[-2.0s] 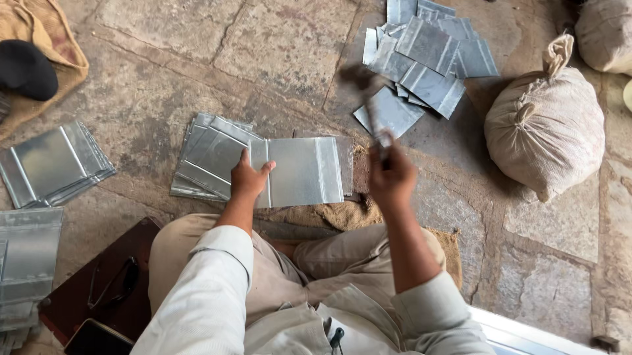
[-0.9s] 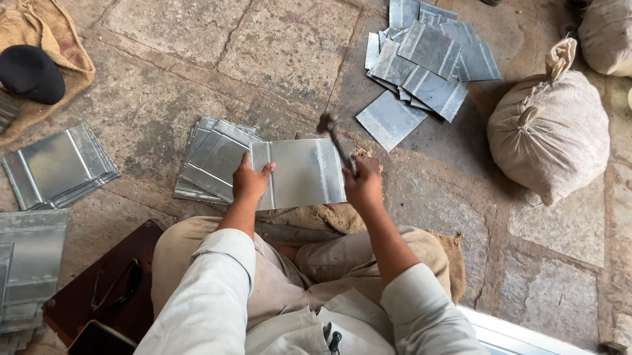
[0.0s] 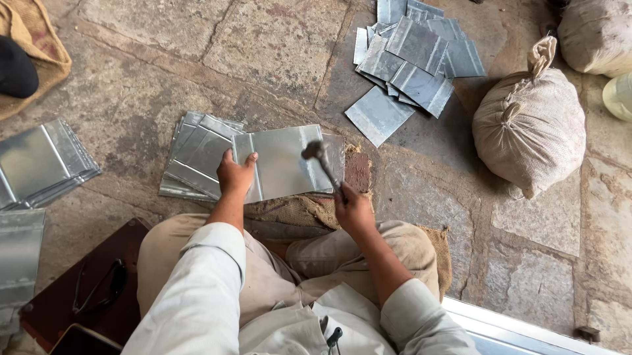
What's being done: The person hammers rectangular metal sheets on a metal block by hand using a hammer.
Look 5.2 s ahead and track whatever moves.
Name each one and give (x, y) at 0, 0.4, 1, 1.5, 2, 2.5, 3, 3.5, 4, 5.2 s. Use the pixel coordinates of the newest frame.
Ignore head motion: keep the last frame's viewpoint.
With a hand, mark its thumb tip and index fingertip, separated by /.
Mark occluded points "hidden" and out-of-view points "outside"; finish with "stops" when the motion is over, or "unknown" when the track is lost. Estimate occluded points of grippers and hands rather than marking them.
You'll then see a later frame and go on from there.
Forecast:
metal hammer: (325, 168) (326, 174) (340, 182) (368, 199) (372, 199) (372, 200) (372, 200) (377, 197) (552, 198) (371, 169)
rectangular metal sheet: (281, 163) (279, 160) (278, 158) (271, 161) (336, 152) (319, 165) (317, 165) (308, 161) (291, 146) (288, 148)
left hand: (256, 156)/(238, 153) (254, 154)/(236, 153) (244, 151)/(236, 154) (243, 147)/(241, 144) (356, 147)/(347, 132) (305, 130)/(295, 127) (268, 162)/(252, 154) (272, 162)/(268, 164) (273, 151)/(249, 157) (270, 151)/(247, 157)
right hand: (335, 193)/(339, 181) (341, 200)/(345, 191) (352, 210)/(353, 201) (357, 208)/(360, 211) (363, 206)/(365, 210) (367, 206)/(367, 207) (365, 204)/(367, 205) (371, 209)/(369, 214) (449, 197)/(449, 189) (371, 199)/(371, 210)

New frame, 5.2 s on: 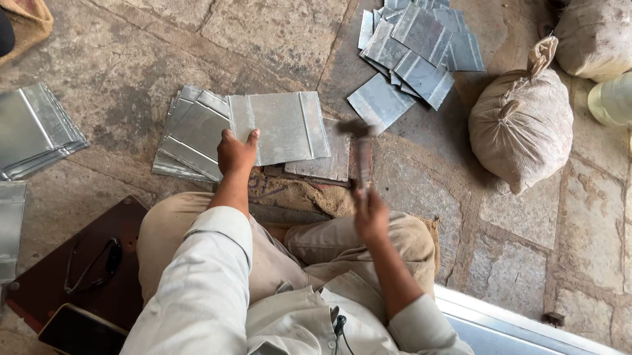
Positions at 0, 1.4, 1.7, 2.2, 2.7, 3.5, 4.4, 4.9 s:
metal hammer: (362, 158) (371, 152) (533, 247) (457, 137) (361, 143) (399, 131) (529, 213) (386, 124)
right hand: (359, 188)/(358, 199) (366, 183)/(363, 190) (417, 210)/(409, 194) (421, 180)/(408, 181) (360, 176)/(359, 185) (387, 170)/(377, 180) (445, 198)/(435, 185) (380, 162)/(375, 174)

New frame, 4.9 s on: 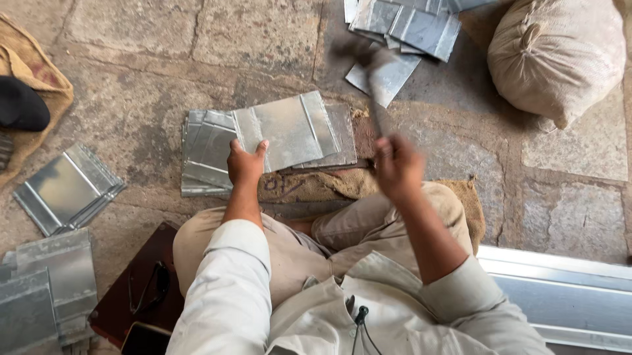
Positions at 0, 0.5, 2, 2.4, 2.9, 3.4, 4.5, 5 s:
metal hammer: (375, 99) (337, 147) (342, 120) (455, 166) (455, 52) (340, 115) (451, 154) (454, 56)
rectangular metal sheet: (285, 131) (282, 132) (284, 134) (285, 136) (285, 139) (283, 138) (283, 145) (283, 145)
right hand: (379, 140)/(380, 153) (347, 171)/(355, 181) (356, 155)/(359, 166) (405, 178)/(389, 170) (413, 119)/(403, 122) (351, 152)/(357, 160) (390, 163)/(384, 155) (414, 125)/(398, 128)

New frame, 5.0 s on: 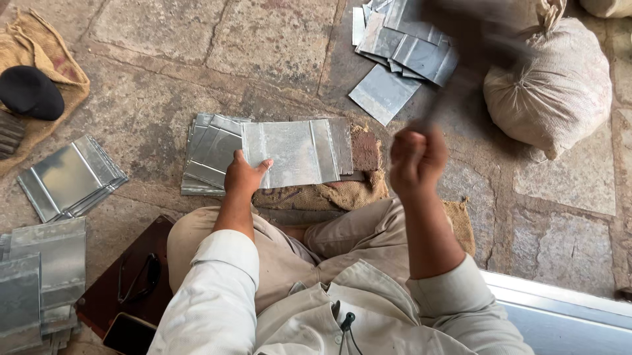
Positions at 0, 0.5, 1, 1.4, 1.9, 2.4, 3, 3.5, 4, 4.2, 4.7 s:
metal hammer: (454, 79) (349, 121) (354, 148) (426, 70) (339, 134) (401, 156) (517, 185) (388, 79) (336, 137) (381, 81) (332, 138)
left hand: (272, 162)/(243, 157) (270, 161)/(242, 155) (270, 162)/(242, 156) (271, 163)/(242, 155) (269, 164)/(238, 156) (268, 160)/(237, 139) stops
right hand: (415, 140)/(400, 143) (357, 157)/(362, 167) (351, 169)/(350, 173) (404, 135)/(394, 142) (350, 166)/(356, 176) (370, 166)/(366, 166) (417, 170)/(405, 161) (383, 138)/(381, 146) (345, 164)/(350, 173) (382, 134)/(379, 141) (345, 166)/(352, 173)

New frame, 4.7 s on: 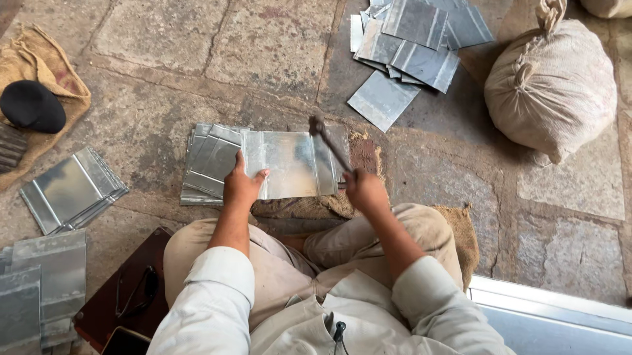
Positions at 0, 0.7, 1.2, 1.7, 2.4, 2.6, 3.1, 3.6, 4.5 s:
metal hammer: (332, 147) (332, 146) (391, 128) (349, 117) (346, 145) (400, 121) (339, 154) (355, 137) (359, 123)
left hand: (267, 172)/(237, 150) (268, 173)/(238, 151) (269, 174)/(239, 152) (268, 174)/(239, 153) (264, 170)/(248, 164) (255, 167)/(249, 162) (250, 169)/(230, 145) stops
right hand: (345, 174)/(353, 181) (344, 174)/(350, 178) (367, 156)/(365, 155) (361, 159)/(360, 150) (356, 175)/(352, 178) (389, 166)/(384, 166) (345, 162)/(347, 152) (351, 156)/(351, 158) (358, 150)/(367, 131)

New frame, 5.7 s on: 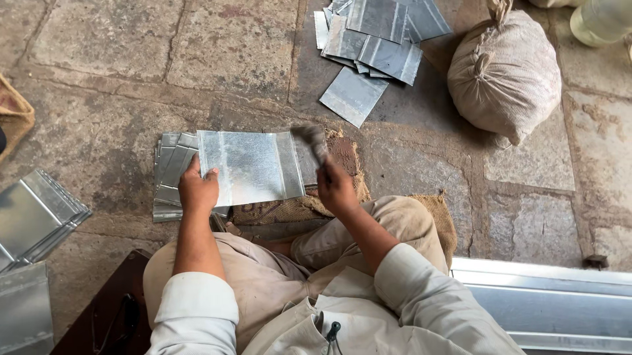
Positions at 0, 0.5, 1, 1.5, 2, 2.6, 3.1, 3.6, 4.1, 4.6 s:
metal hammer: (319, 151) (316, 150) (323, 148) (326, 154) (324, 152) (306, 171) (313, 172) (317, 170) (307, 176) (309, 178)
right hand: (317, 165)/(319, 155) (317, 169)/(316, 165) (322, 169)/(323, 154) (322, 173)/(320, 171) (322, 172)/(323, 160) (309, 185)/(315, 175) (315, 186)/(320, 178) (317, 187)/(317, 178) (312, 192)/(315, 180) (316, 194)/(319, 182)

